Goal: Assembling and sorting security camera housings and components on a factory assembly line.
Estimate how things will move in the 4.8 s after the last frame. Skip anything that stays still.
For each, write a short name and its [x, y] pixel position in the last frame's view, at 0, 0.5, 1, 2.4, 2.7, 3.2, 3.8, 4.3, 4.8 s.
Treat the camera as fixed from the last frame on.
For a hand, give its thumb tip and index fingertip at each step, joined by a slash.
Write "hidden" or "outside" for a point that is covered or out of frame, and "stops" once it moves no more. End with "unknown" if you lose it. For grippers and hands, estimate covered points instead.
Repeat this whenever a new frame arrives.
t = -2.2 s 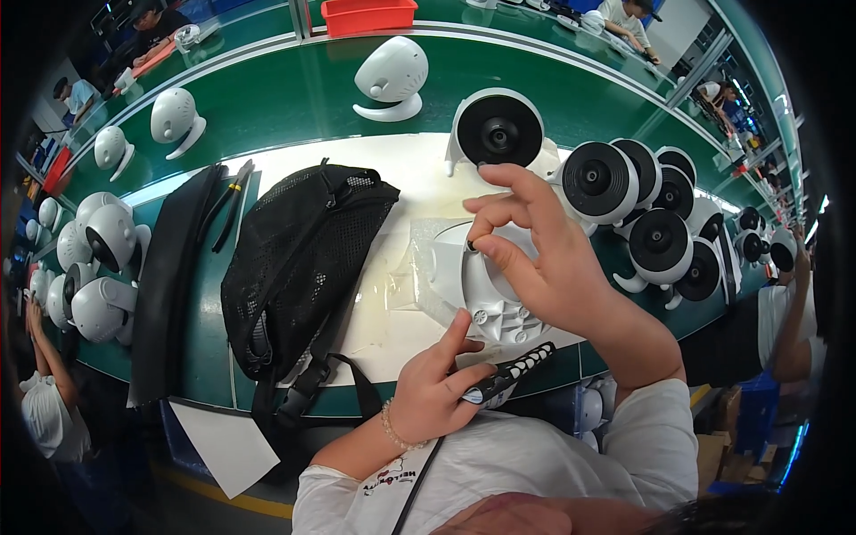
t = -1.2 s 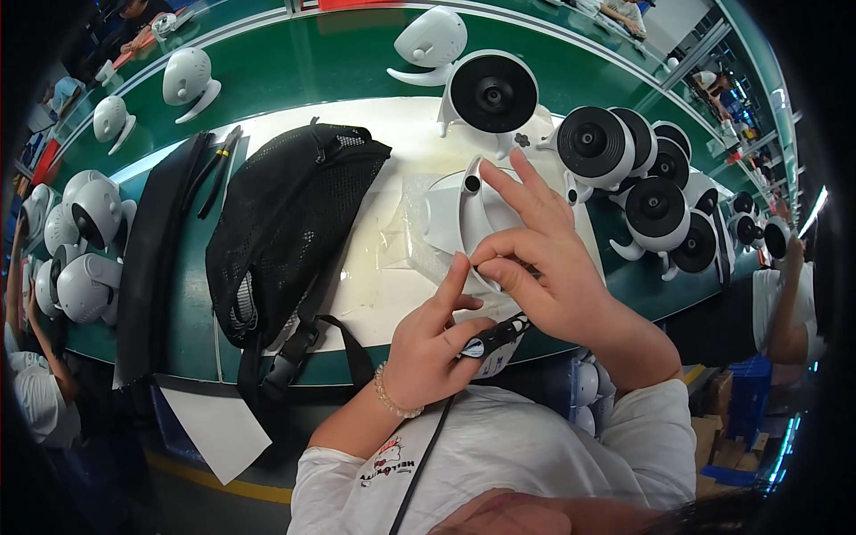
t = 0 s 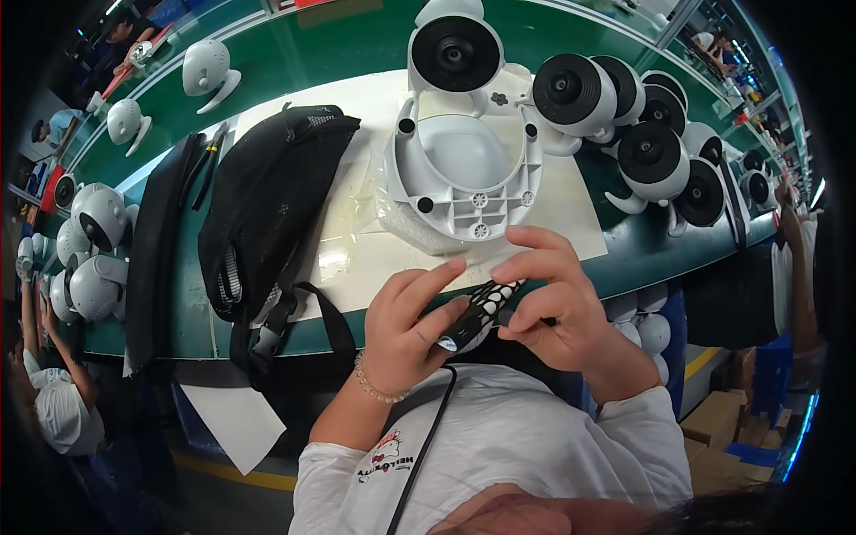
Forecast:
adhesive pad backing sheet: [479, 316] [490, 301] [479, 305] [479, 293] [484, 286] [476, 299] stops
small black rubber pad: hidden hidden hidden [531, 168] [513, 194] [495, 153] [479, 192] [499, 228] [482, 235]
left hand: [449, 321]/[460, 297] [455, 326]/[465, 302] [457, 313]/[454, 298] [452, 292]/[449, 273] [453, 291]/[451, 275] [458, 287]/[453, 271] stops
right hand: [493, 330]/[503, 323] [490, 349]/[503, 348] [537, 252]/[583, 195] [538, 211]/[542, 165] [538, 246]/[528, 211] [498, 216]/[490, 167] [532, 242]/[492, 202] [510, 245]/[511, 224] [492, 236]/[495, 231]

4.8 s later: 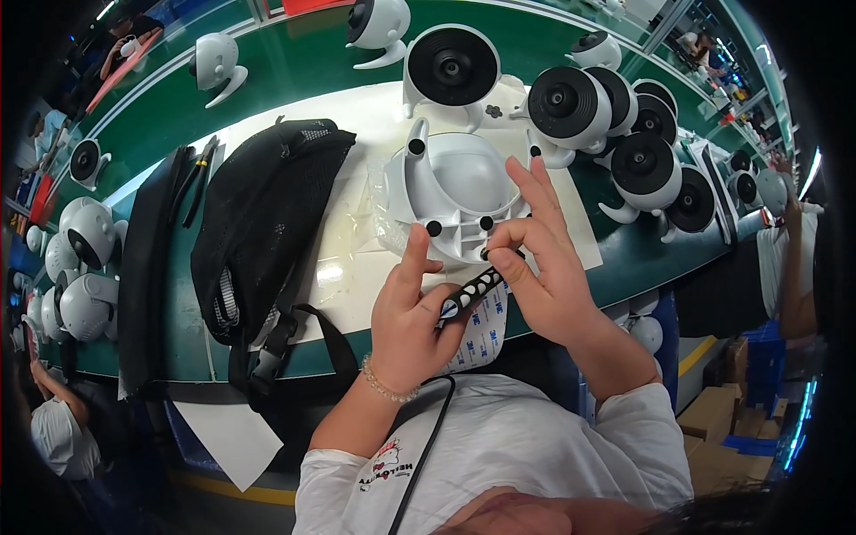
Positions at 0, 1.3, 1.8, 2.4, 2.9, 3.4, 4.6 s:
white camera housing with stand: [464, 187] [460, 195] [526, 152] [560, 38] [604, 49] stops
adhesive pad backing sheet: [479, 314] [490, 315] [467, 344] [358, 295] [279, 226] [283, 211] [283, 211]
white camera housing with stand: [379, 24] [379, 24] [379, 24] [379, 24] [379, 24] outside [596, 207]
white camera housing with stand: [217, 64] [217, 64] [217, 64] [217, 64] [217, 64] [217, 64] [369, 95]
small black rubber pad: [486, 254] [467, 257] hidden hidden hidden hidden hidden
left hand: [459, 303]/[455, 289] [452, 322]/[456, 314] [446, 349]/[439, 328] [334, 305]/[301, 267] [244, 182]/[236, 184] [312, 63]/[285, 25] [398, 132]/[376, 69]
right hand: [495, 255]/[497, 250] [515, 176]/[495, 184] [601, 131]/[579, 125] [530, 46]/[531, 51] [515, 60]/[523, 58] outside [609, 265]/[638, 203]

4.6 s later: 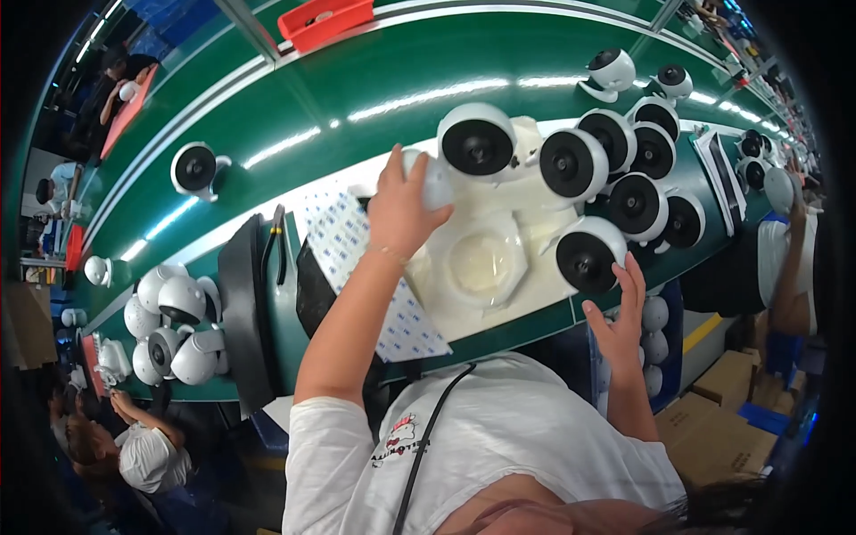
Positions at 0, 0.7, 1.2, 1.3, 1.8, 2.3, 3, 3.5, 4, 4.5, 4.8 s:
large white sheet: [278, 412] [278, 412] [278, 412] [278, 412] [278, 453] [208, 515] [609, 229] [612, 349] [587, 308] stops
blue crate of camera housings: [651, 341] [651, 341] [651, 341] [651, 341] [651, 341] [651, 341] [651, 341] [651, 341] [651, 341] [651, 341] [639, 309]
left hand: [446, 207]/[421, 153] [395, 426]/[393, 422] [370, 436]/[374, 434] [357, 417]/[362, 415] [302, 497]/[289, 485] outside [327, 321]/[321, 284] [567, 277]/[578, 254] [535, 247]/[543, 227] [544, 248]/[558, 240] [559, 228]/[551, 213]
right hand: [591, 305]/[615, 265] [487, 356]/[473, 349] [541, 343]/[535, 341] [538, 347]/[534, 346] [441, 416]/[437, 410] [458, 423]/[444, 409] [619, 416]/[625, 400] [602, 425]/[598, 423] [592, 378]/[603, 388] [590, 374]/[612, 380] [608, 382]/[607, 399]

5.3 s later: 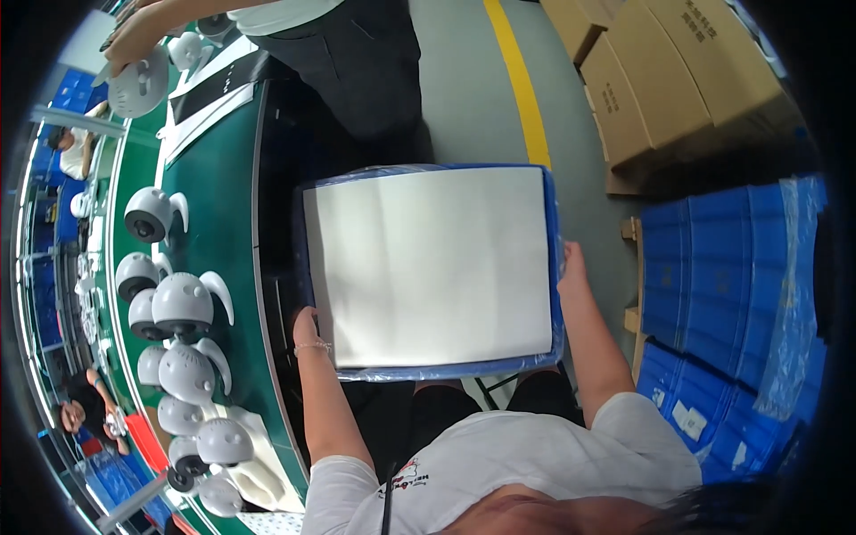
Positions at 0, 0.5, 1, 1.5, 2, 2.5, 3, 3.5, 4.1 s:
large white sheet: [431, 267] [567, 266] [621, 303] [630, 308] [580, 295] [559, 251] [559, 247] [552, 247] [552, 247]
blue crate of camera housings: [431, 272] [577, 272] [621, 301] [630, 307] [586, 296] [562, 253] [561, 249] [551, 252] [551, 252]
blue crate with plastic liner: hidden [454, 260] [454, 260] [454, 260] [454, 260] [454, 260] [454, 260] [407, 278] [378, 296]
left hand: [313, 308]/[314, 308] [447, 260]/[444, 246] [568, 230]/[560, 222] [576, 230]/[569, 222] [476, 304]/[473, 300] [483, 273]/[478, 271] [491, 265]/[474, 256] [385, 364]/[374, 364] [342, 371]/[347, 369]
right hand: [567, 238]/[556, 241] [686, 339]/[670, 331] [689, 400]/[674, 394] [689, 409]/[677, 401] [685, 320]/[667, 320] [659, 252]/[643, 255] [640, 246]/[638, 250] [457, 317]/[470, 314] [472, 343]/[476, 335]

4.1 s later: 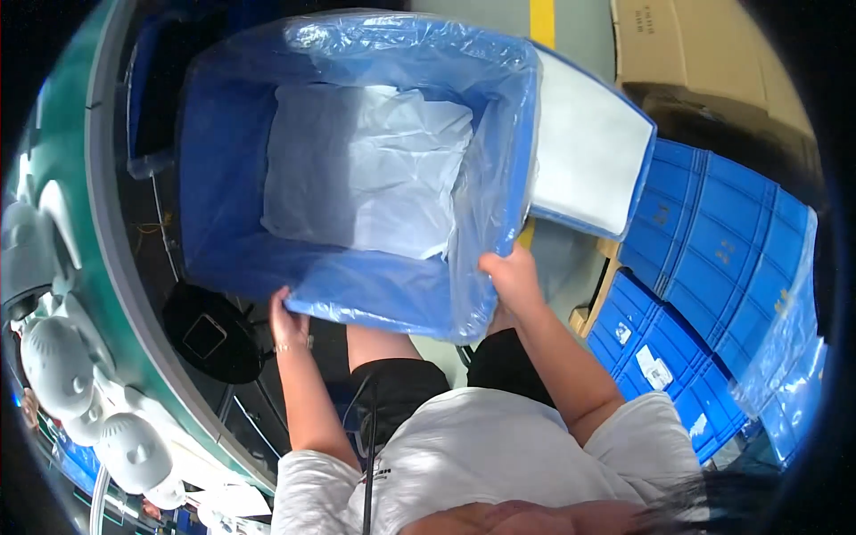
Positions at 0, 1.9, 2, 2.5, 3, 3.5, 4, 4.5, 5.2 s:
white camera housing with stand: [132, 452] [132, 452] [132, 452] [132, 452] [132, 452] [132, 452] [132, 452] [132, 452] [227, 515]
blue crate of camera housings: [588, 154] [459, 145] [455, 145] hidden hidden hidden hidden hidden hidden
blue crate with plastic liner: [358, 174] [557, 141] [560, 145] [592, 160] [579, 157] [583, 142] [613, 150] stops
white camera housing with stand: hidden hidden hidden hidden hidden [187, 533] [187, 533] [187, 533] [167, 489]
left hand: [282, 288]/[287, 284] [455, 195]/[447, 185] [454, 200]/[445, 190] [429, 210]/[426, 197] [415, 292]/[411, 274] [443, 383]/[441, 370] outside/[392, 530] [185, 533]/outside [160, 482]/[146, 491]
right hand: [486, 256]/[486, 243] [498, 195]/[510, 154] [493, 205]/[508, 162] [435, 232]/[461, 166] [601, 269]/[587, 242] [593, 258]/[580, 233] [537, 341]/[507, 300] outside outside

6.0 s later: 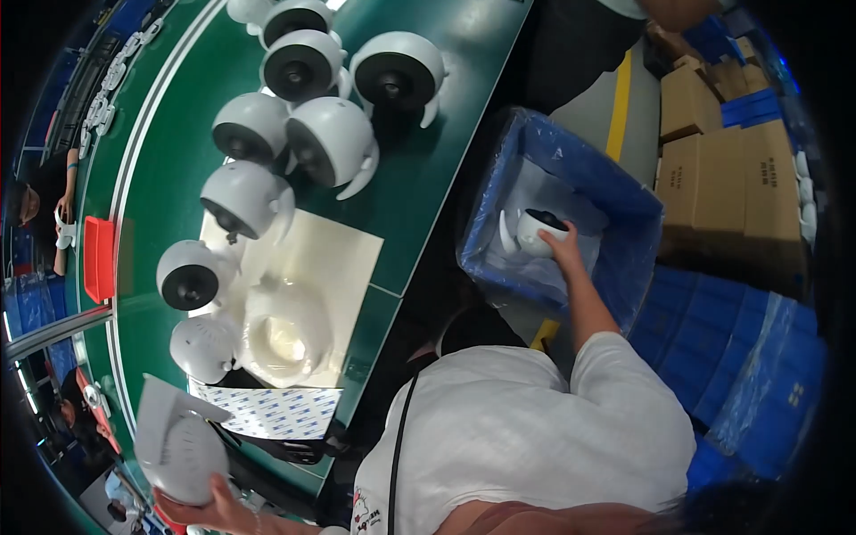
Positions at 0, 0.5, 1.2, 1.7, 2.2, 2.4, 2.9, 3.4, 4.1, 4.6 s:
white camera housing with stand: [539, 231] [484, 248] [490, 245] [490, 245] [490, 245] [490, 245] [490, 245] [490, 245] [490, 245] hidden
white camera housing with stand: [181, 448] [305, 433] [553, 253] [550, 252] [518, 262] stops
white camera housing with stand: [330, 142] [330, 142] [330, 142] [330, 142] [330, 142] [330, 142] [342, 166] [415, 165] [509, 212] [497, 209]
white camera housing with stand: [397, 74] [397, 74] [397, 74] [397, 74] [397, 74] [397, 74] [404, 102] [497, 121] [544, 232] [534, 224]
left hand: [204, 469]/[155, 483] [360, 460]/[244, 479] [562, 298]/[594, 269] [535, 300]/[555, 263] [449, 299]/[440, 263] [344, 190]/[281, 166] [352, 198]/[340, 135] [410, 206]/[409, 131] [513, 220]/[526, 209] [507, 242]/[519, 213]
right hand: [536, 232]/[559, 219] [473, 260]/[498, 245] [568, 307]/[576, 237] [549, 276]/[561, 242] [528, 279]/[526, 254] [531, 172]/[520, 154] [456, 122]/[392, 73] [528, 155]/[518, 88] [539, 246]/[555, 224] [525, 242]/[536, 217]

